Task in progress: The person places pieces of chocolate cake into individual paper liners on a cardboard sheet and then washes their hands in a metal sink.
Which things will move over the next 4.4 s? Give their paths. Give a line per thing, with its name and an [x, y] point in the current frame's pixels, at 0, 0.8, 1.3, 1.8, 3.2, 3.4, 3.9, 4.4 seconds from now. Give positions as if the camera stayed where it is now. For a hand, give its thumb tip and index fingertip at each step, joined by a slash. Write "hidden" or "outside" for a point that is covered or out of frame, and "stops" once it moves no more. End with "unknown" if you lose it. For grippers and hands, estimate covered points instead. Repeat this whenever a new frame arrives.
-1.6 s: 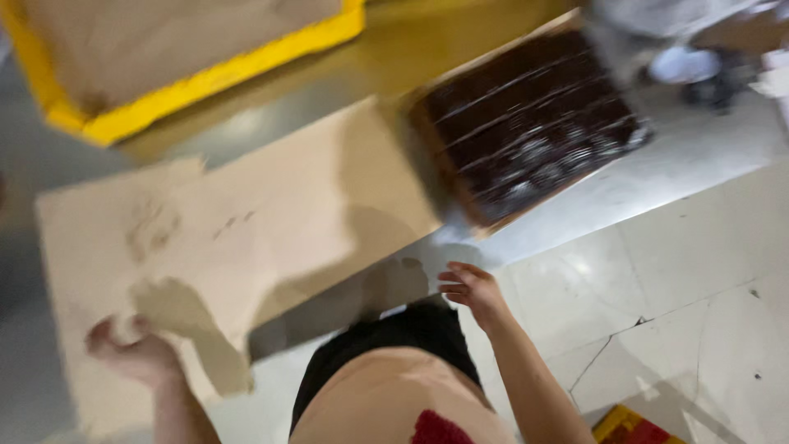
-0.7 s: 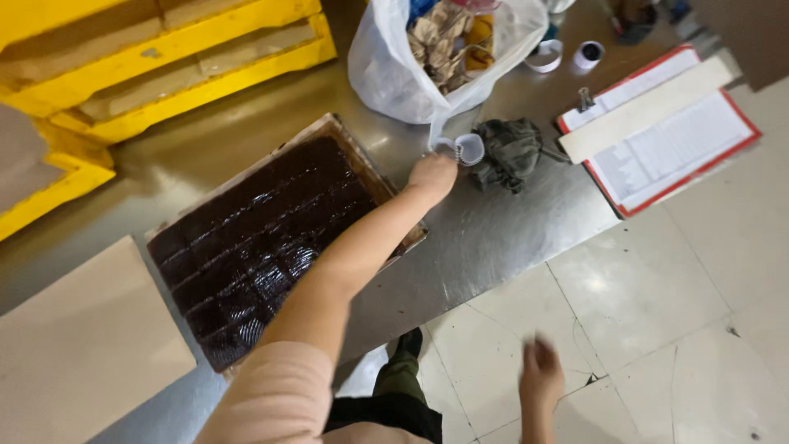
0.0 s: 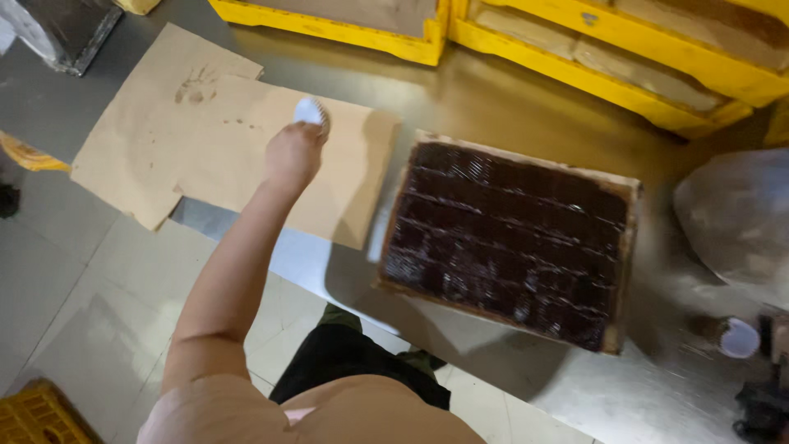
stack of white paper liners: [309, 115] [247, 29] [403, 62] [421, 22] [371, 34] [387, 32] stops
dark grey cloth: [764, 411] [429, 50] [438, 42] stops
white paper liner: hidden hidden hidden hidden [403, 71] [405, 74] [376, 44] [389, 134]
square piece of chocolate cake: [401, 268] [401, 268] [401, 268] [401, 268] [449, 229] [452, 230] [451, 224] [441, 217]
left hand: [321, 138]/[317, 141] [309, 136]/[314, 130] [419, 114]/[422, 113] [421, 45]/[415, 37] [405, 78]/[396, 65] [416, 70]/[401, 66] [377, 27]/[378, 24] [396, 120]/[400, 122]
right hand: [729, 352]/[759, 355] [473, 78]/[497, 70] [373, 260]/[381, 251] [407, 281]/[415, 284] [446, 267]/[478, 286] [452, 266]/[483, 290] [442, 258]/[463, 272] [445, 259]/[470, 267]

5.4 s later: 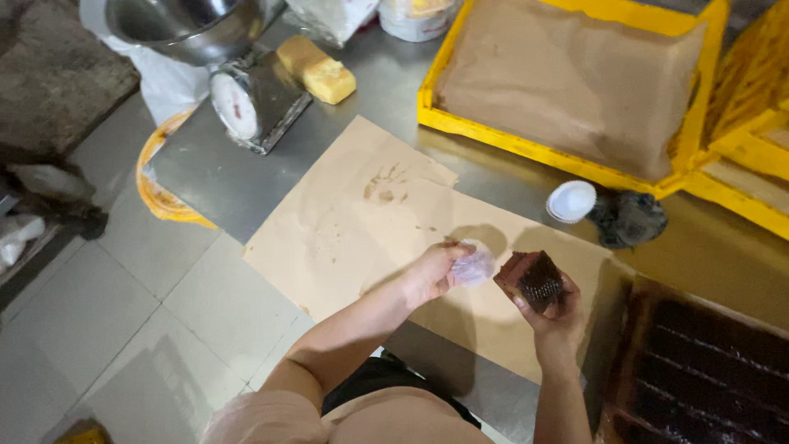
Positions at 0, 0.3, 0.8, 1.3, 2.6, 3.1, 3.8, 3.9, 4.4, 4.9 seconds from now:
white paper liner: [472, 265] [469, 264] [466, 261] [450, 262] [446, 230] [442, 205] stops
square piece of chocolate cake: [531, 280] [531, 278] [538, 269] [487, 260] [453, 215] [444, 191] stops
left hand: [467, 252]/[478, 250] [469, 249]/[475, 247] [467, 243]/[477, 242] [457, 236]/[471, 242] [424, 196]/[434, 199] [430, 180]/[429, 168] [573, 163]/[559, 152] [561, 155]/[559, 157] [596, 128]/[568, 137] [574, 136]/[568, 141]
right hand: [516, 303]/[551, 274] [518, 299]/[550, 265] [527, 292]/[561, 256] [499, 286]/[501, 232] [456, 241]/[482, 211] [467, 241]/[504, 207] [573, 329]/[587, 321] [576, 323]/[590, 314] [558, 325]/[573, 314] [541, 320]/[557, 304]

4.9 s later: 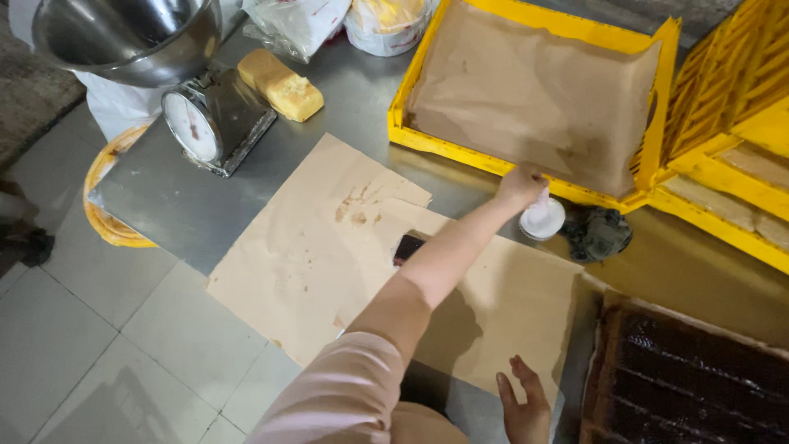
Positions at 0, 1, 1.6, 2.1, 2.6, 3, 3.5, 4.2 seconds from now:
white paper liner: [540, 203] [468, 230] [434, 218] [499, 249] [501, 248] [506, 262] [523, 270] [477, 318]
square piece of chocolate cake: hidden hidden [667, 377] [625, 420] [621, 416] [634, 435] [616, 311] [509, 318]
left hand: [546, 183]/[540, 186] [466, 232]/[466, 207] [447, 211]/[449, 206] [511, 245]/[515, 241] [512, 243]/[514, 243] [518, 254]/[517, 252] [534, 257]/[544, 263] [474, 260]/[511, 285]
right hand: [500, 376]/[518, 359] [499, 378]/[514, 359] [637, 410]/[677, 423] [595, 405]/[634, 437] [591, 407]/[633, 439] [605, 433]/[625, 420] [587, 333]/[638, 312] [498, 344]/[520, 302]

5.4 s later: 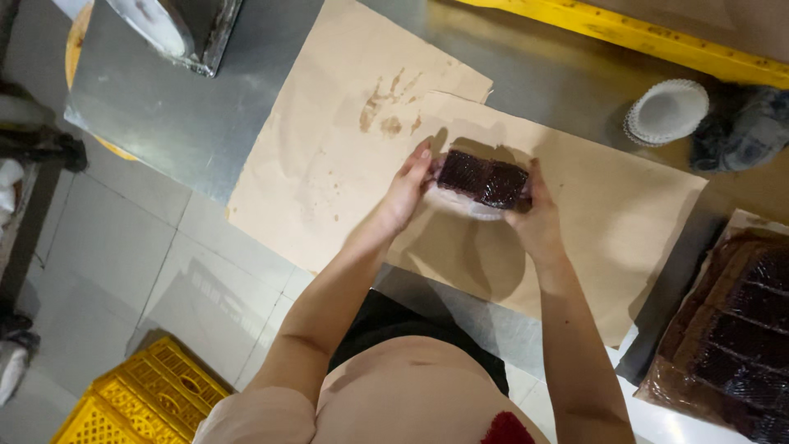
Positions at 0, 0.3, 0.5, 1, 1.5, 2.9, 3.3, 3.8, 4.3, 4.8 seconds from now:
white paper liner: [451, 199] [449, 181] [448, 173] [289, 144] stops
square piece of chocolate cake: [461, 173] [459, 154] [457, 146] [404, 140] stops
white paper liner: [488, 211] [484, 195] [483, 185] [458, 176] [433, 167] stops
square piece of chocolate cake: [503, 185] [499, 168] [501, 159] [439, 142] stops
white paper liner: hidden hidden hidden hidden hidden [473, 74] [437, 90] [321, 94] [388, 130] [401, 122]
left hand: [425, 154]/[431, 142] [416, 142]/[423, 126] [423, 135]/[427, 121] [530, 110]/[521, 104] [579, 77]/[561, 66] [465, 62]/[467, 31] [433, 97]/[437, 74] [329, 98]/[276, 65] [390, 127]/[389, 108] [405, 118]/[401, 101]
right hand: [503, 208]/[537, 161] [492, 187]/[544, 147] [493, 180]/[540, 133] [553, 223]/[586, 192] [597, 299]/[620, 278] [506, 273]/[524, 249] [484, 274]/[498, 247] [486, 275]/[502, 249] [491, 272]/[506, 245] [543, 279]/[567, 258]

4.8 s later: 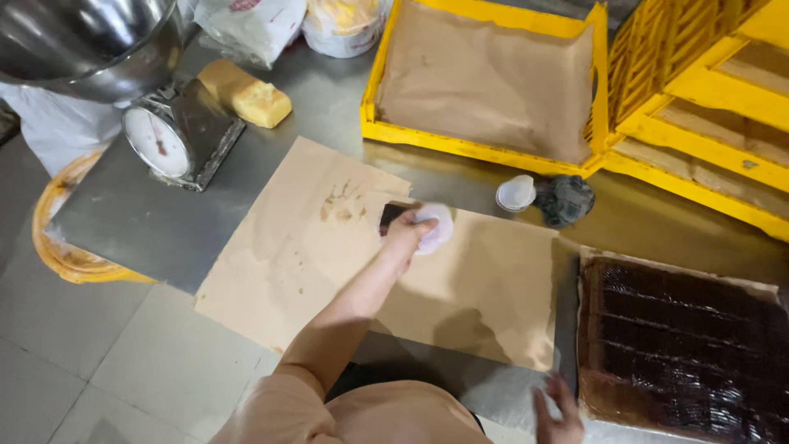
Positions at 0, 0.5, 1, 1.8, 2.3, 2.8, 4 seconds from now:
white paper liner: [433, 228] [455, 241] [452, 232] [473, 240] [458, 238] [474, 258] [479, 249]
square piece of chocolate cake: outside outside outside hidden hidden hidden [580, 337]
left hand: [438, 226]/[435, 212] [453, 229]/[456, 228] [450, 233]/[455, 223] [473, 237]/[476, 231] [460, 231]/[460, 229] [475, 249]/[477, 247] [482, 238]/[489, 236]
right hand: [537, 392]/[558, 372] [575, 404]/[603, 400] [630, 430]/[665, 434] [593, 360]/[628, 368] unknown

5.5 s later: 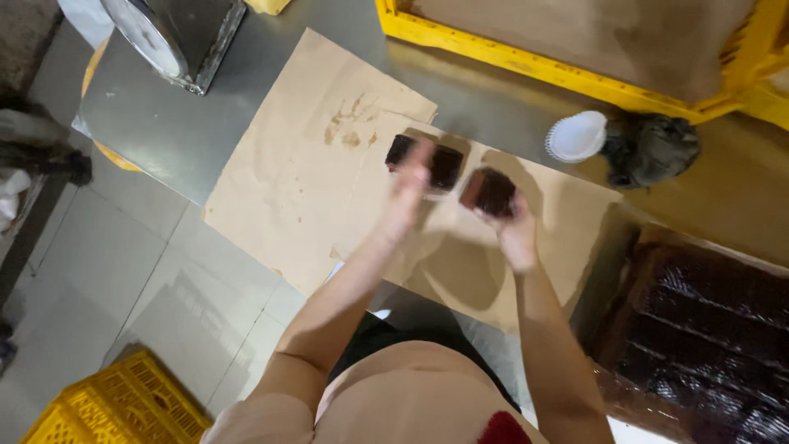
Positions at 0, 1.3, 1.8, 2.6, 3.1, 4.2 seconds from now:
white paper liner: [485, 216] hidden hidden [457, 233] stops
square piece of chocolate cake: [488, 192] [446, 191] stops
white paper liner: hidden hidden [544, 112] [545, 254] hidden [487, 242]
left hand: [422, 172]/[425, 143] [540, 134]/[535, 139] [531, 119]/[528, 117] [545, 241]/[548, 221] [544, 250]/[543, 224] [487, 268]/[485, 253]
right hand: [476, 214]/[499, 185] [535, 291]/[556, 269] [528, 302]/[549, 277] [669, 389]/[695, 391] [695, 411]/[724, 413] [646, 335]/[701, 334]

